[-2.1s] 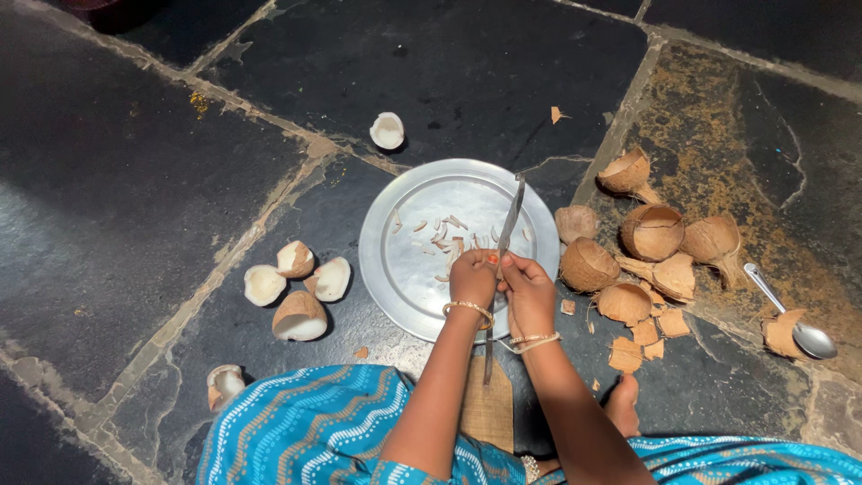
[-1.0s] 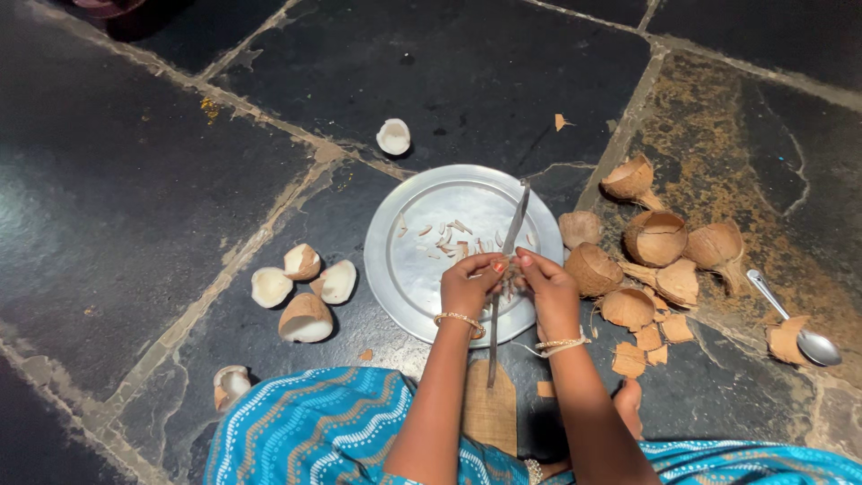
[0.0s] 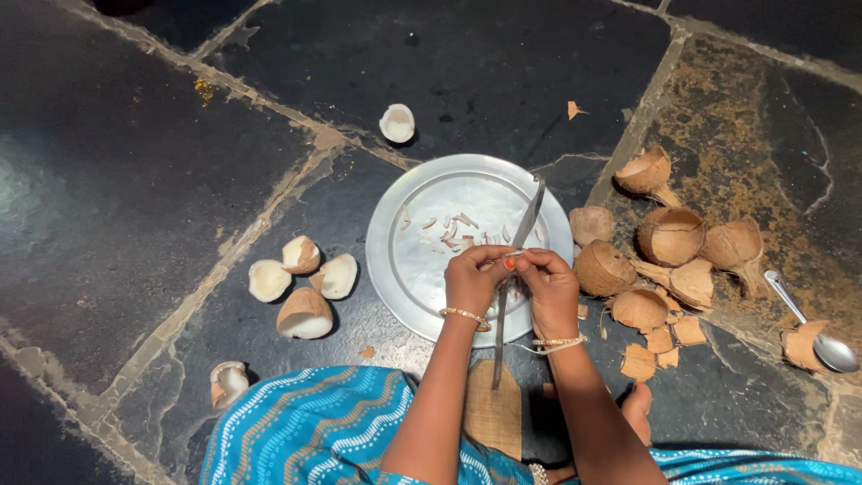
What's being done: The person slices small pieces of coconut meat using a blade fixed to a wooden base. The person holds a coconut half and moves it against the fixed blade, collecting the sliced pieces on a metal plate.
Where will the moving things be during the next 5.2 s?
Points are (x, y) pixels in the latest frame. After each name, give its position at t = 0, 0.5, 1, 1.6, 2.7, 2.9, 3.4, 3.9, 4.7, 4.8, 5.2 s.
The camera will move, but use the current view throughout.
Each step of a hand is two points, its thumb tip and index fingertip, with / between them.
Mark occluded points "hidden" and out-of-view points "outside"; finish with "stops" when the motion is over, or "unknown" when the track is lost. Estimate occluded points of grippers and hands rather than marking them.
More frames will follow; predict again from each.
small piece of coconut meat: (515, 255) (508, 259) (501, 270) (512, 256) (508, 264) (513, 258) (510, 251) stops
left hand: (514, 260)/(512, 251) (507, 260)/(505, 258) (497, 274)/(502, 273) (510, 262)/(509, 253) (499, 267)/(498, 264) (510, 261)/(510, 256) (507, 255)/(508, 247) (503, 257)/(504, 252) (507, 255)/(505, 248) stops
right hand: (522, 261)/(523, 255) (518, 259)/(515, 256) (512, 264)/(510, 267) (516, 263)/(517, 252) (521, 260)/(514, 267) (524, 260)/(518, 252) stops

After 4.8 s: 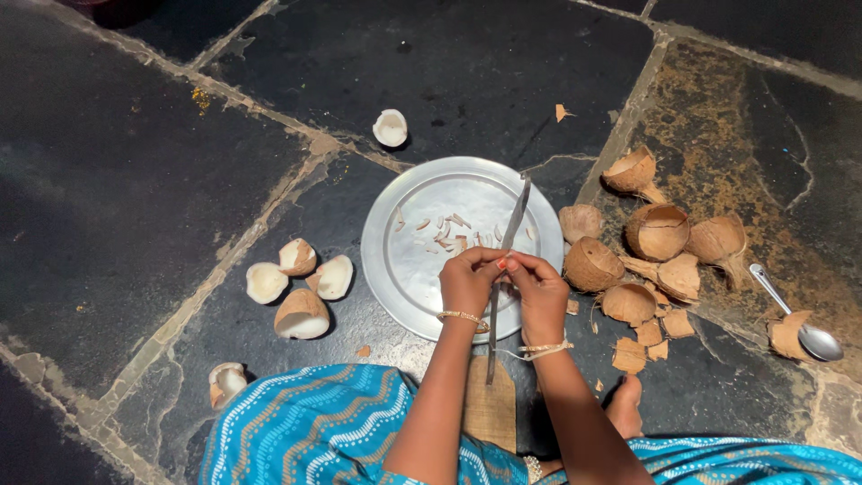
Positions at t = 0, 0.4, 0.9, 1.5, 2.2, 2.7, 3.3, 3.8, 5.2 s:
brown-skinned coconut meat chunk: (331, 278) (331, 278) (331, 278) (331, 278) (331, 278) (326, 285) (328, 281) (515, 285) (501, 251)
left hand: (505, 259)/(504, 253) (506, 256)/(505, 253) (501, 259)/(500, 255) (490, 267)/(496, 266) (461, 272)/(461, 266) (363, 281)/(327, 273) (342, 282)/(341, 283) (479, 269)/(491, 261) (495, 243)/(490, 237)
right hand: (512, 262)/(511, 252) (515, 257)/(515, 253) (512, 259)/(509, 261) (509, 265)/(508, 273) (523, 264)/(514, 259) (532, 268)/(522, 264) (544, 271)/(533, 265) (532, 296)/(518, 253) (524, 246)/(518, 237)

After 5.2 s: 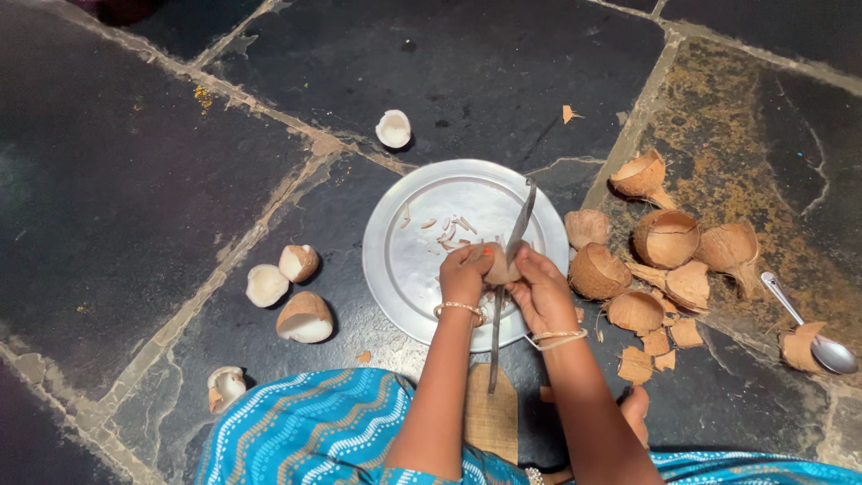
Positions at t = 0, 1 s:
brown-skinned coconut meat chunk: (500, 264) (503, 285)
left hand: (494, 254)/(489, 247) (453, 262)/(466, 262)
right hand: (523, 257)/(517, 247) (525, 291)/(517, 244)

